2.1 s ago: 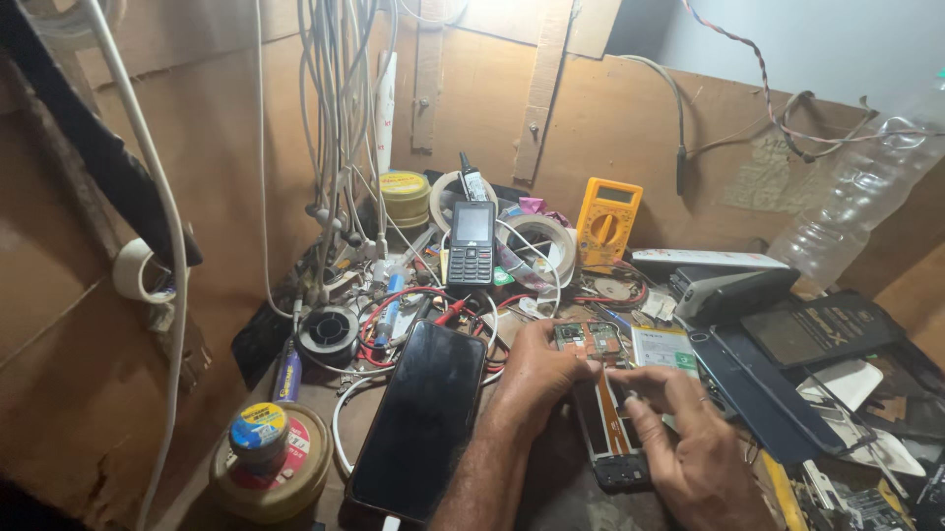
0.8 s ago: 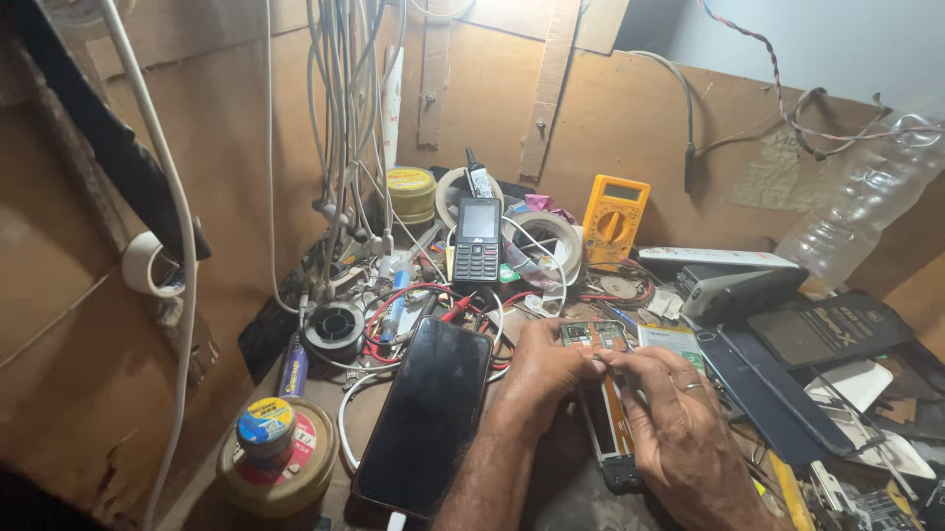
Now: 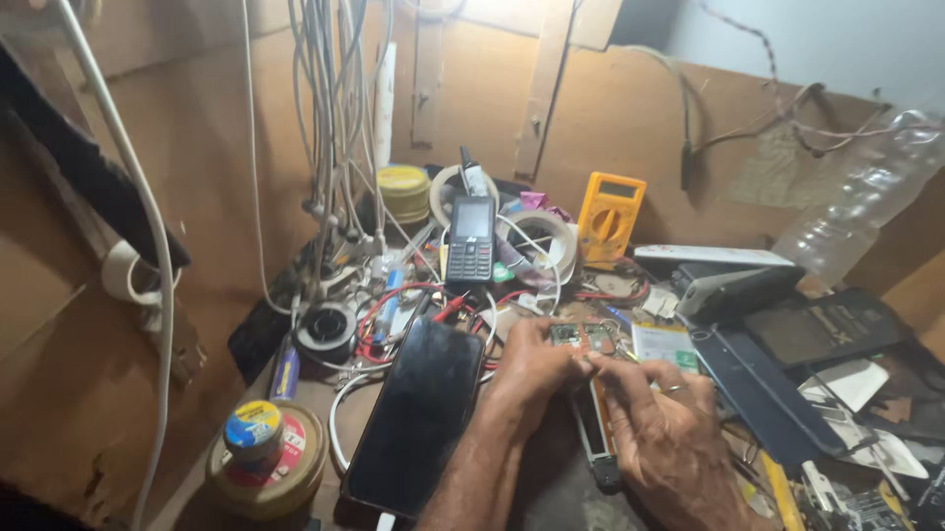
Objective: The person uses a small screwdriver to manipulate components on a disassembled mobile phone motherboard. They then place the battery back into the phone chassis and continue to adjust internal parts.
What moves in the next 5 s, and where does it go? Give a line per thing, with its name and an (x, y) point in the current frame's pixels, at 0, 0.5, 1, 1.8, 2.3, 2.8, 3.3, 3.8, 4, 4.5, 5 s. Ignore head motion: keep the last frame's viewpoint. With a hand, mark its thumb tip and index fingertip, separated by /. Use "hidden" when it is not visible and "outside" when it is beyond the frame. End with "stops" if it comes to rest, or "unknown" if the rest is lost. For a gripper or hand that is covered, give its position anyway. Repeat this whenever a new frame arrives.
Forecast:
left hand: (587, 357)/(590, 330) (592, 369)/(586, 332) (593, 370)/(579, 333) (598, 370)/(592, 335) stops
right hand: (604, 399)/(597, 361) (636, 381)/(638, 349) (619, 369)/(620, 344) (617, 351)/(635, 345) (618, 353)/(635, 325) (621, 358)/(633, 330) (642, 359)/(659, 320) (633, 397)/(622, 357) (630, 397)/(622, 357) (628, 402)/(620, 356) (622, 414)/(605, 364)

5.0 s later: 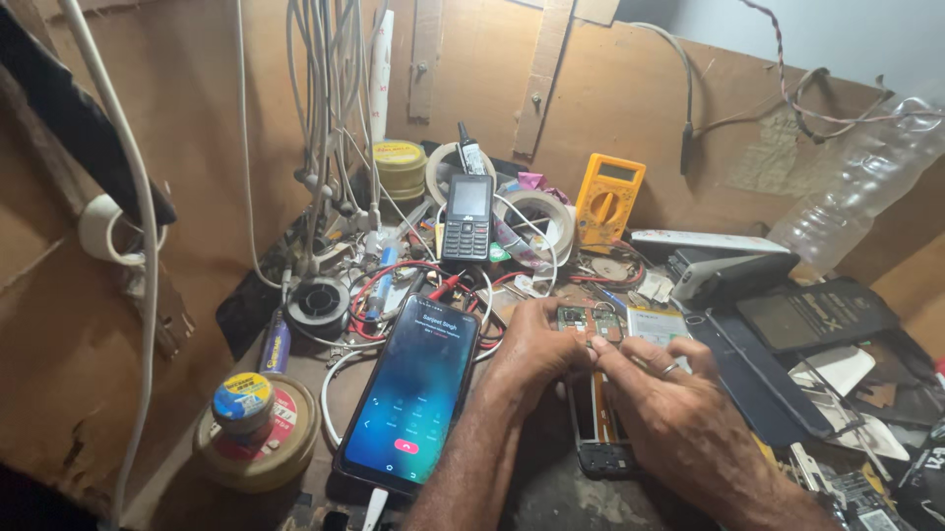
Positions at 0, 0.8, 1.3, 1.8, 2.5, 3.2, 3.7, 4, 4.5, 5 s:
disassembled smartphone with exposed motherboard: (598, 389) (603, 386) (603, 386) (604, 387) (603, 386) (603, 390) (614, 388) (615, 394) (609, 295) (574, 306)
left hand: (593, 351)/(594, 323) (595, 353)/(592, 317) (596, 352)/(598, 321) (598, 353)/(594, 315) (600, 352)/(601, 318) (594, 354)/(595, 326) (610, 358)/(613, 314) (618, 363)/(619, 312) (571, 270)/(593, 269) (589, 317)/(589, 298)
right hand: (613, 397)/(598, 347) (620, 352)/(617, 334) (626, 371)/(606, 342) (624, 365)/(622, 324) (623, 375)/(617, 335) (627, 394)/(607, 344) (658, 318)/(660, 297) (647, 328)/(637, 332) (663, 329)/(654, 324) (641, 352)/(659, 318)

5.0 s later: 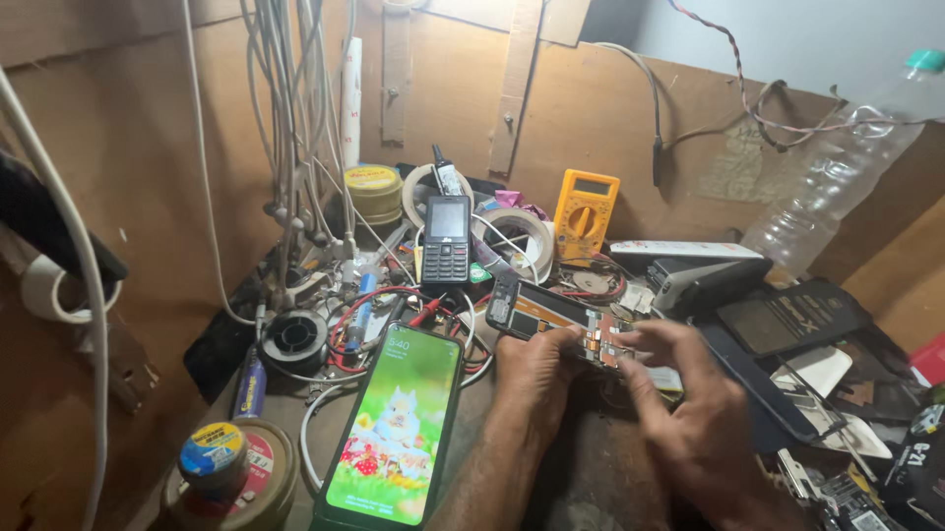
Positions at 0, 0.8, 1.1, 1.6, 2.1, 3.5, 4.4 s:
disassembled smartphone with exposed motherboard: (558, 320) (551, 325) (549, 326) (564, 319) (574, 313) (583, 326) (584, 327)
left hand: (574, 331)/(573, 311) (572, 337)/(571, 322) (573, 335)/(569, 319) (574, 328)/(576, 311) (589, 351)/(575, 304) (582, 359)/(580, 316) (586, 360)/(585, 317)
right hand: (627, 365)/(643, 329) (602, 390)/(605, 344) (606, 386)/(603, 336) (630, 327)/(631, 309) (623, 338)/(619, 330) (611, 340)/(621, 318) (609, 342)/(620, 321)

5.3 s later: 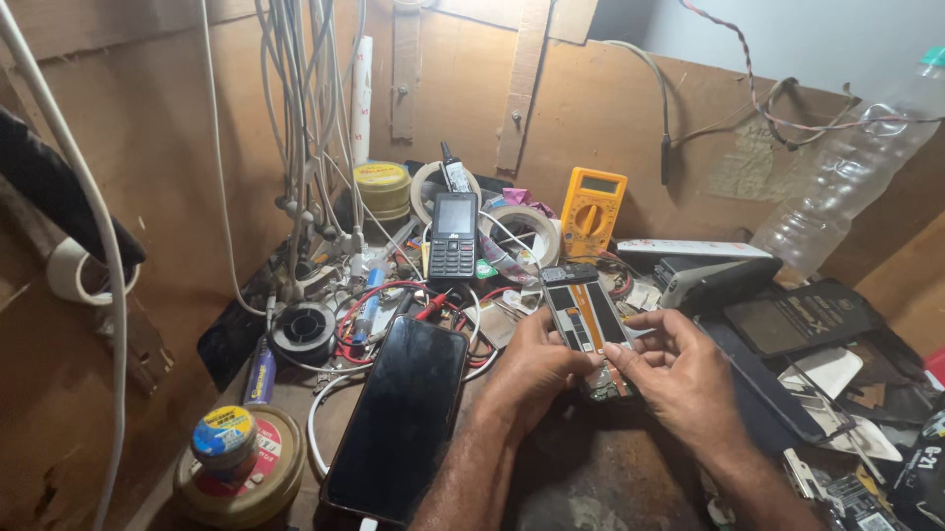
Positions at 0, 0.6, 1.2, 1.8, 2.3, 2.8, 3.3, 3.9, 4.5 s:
disassembled smartphone with exposed motherboard: (588, 327) (586, 324) (587, 323) (586, 324) (588, 325) (585, 324) (584, 327) (583, 311) (590, 298)
left hand: (593, 366)/(590, 317) (597, 357)/(588, 317) (597, 352)/(592, 311) (593, 354)/(588, 313) (588, 349)/(589, 313) (588, 348)/(584, 317) (587, 348)/(586, 319) (583, 310)/(588, 304) (573, 284)/(593, 289)
right hand: (613, 349)/(628, 327) (607, 353)/(626, 322) (610, 356)/(623, 323) (609, 361)/(621, 333) (641, 367)/(649, 324) (617, 395)/(628, 341) (627, 410)/(624, 343) (663, 372)/(676, 338) (639, 345)/(629, 342)

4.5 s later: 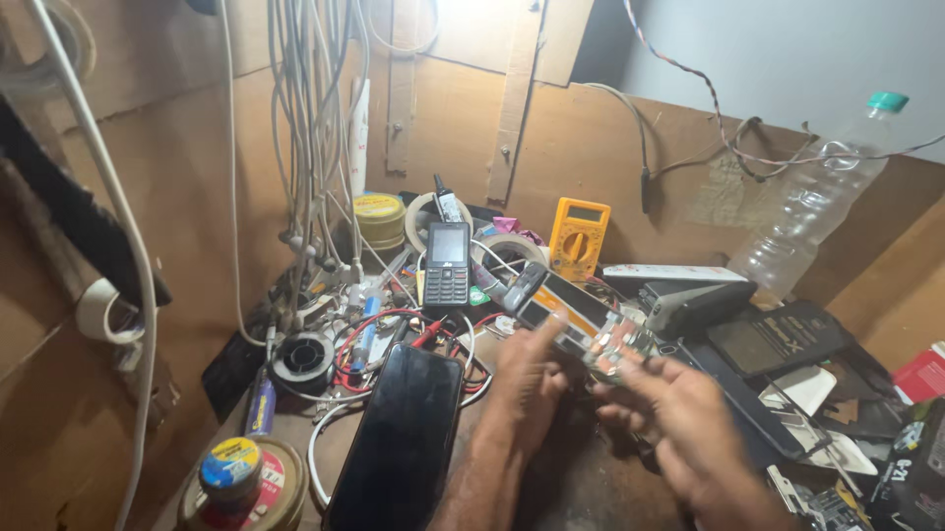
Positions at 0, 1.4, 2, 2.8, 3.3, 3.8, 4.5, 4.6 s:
disassembled smartphone with exposed motherboard: (579, 322) (583, 398) (584, 401) (581, 403) stops
left hand: (563, 308)/(582, 313) (584, 362)/(580, 334) (579, 369)/(578, 338) (586, 365)/(587, 340) stops
right hand: (627, 367)/(617, 364) (606, 387)/(607, 341) (607, 389)/(611, 354) (601, 404)/(591, 354) (596, 403)/(587, 359) (616, 394)/(611, 353) (607, 412)/(589, 362) (605, 416)/(592, 363)

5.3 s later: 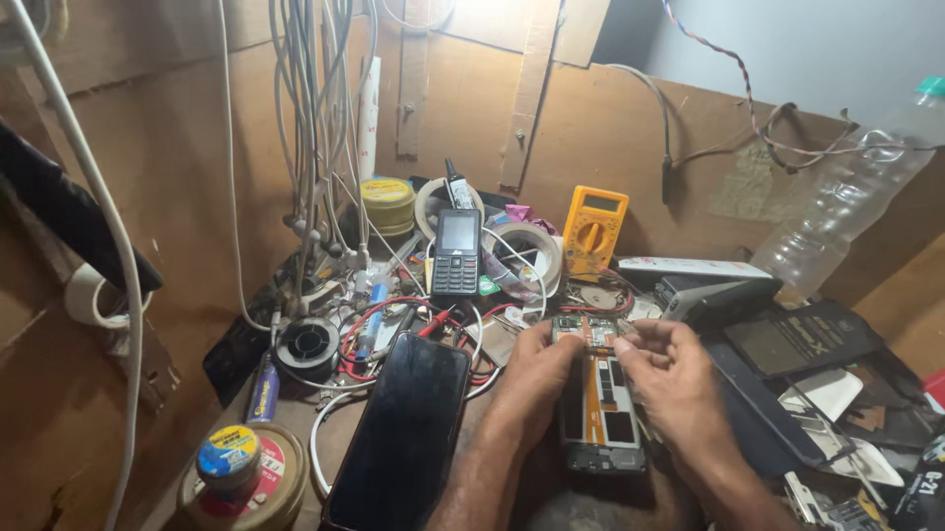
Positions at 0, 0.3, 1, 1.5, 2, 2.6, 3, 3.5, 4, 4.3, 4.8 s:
right hand: (619, 345)/(636, 327) (608, 348)/(624, 335) (599, 353)/(624, 342) (597, 354)/(622, 341) (595, 354)/(616, 340) (600, 358)/(618, 343) (600, 360)/(614, 346) (597, 357)/(609, 343) stops

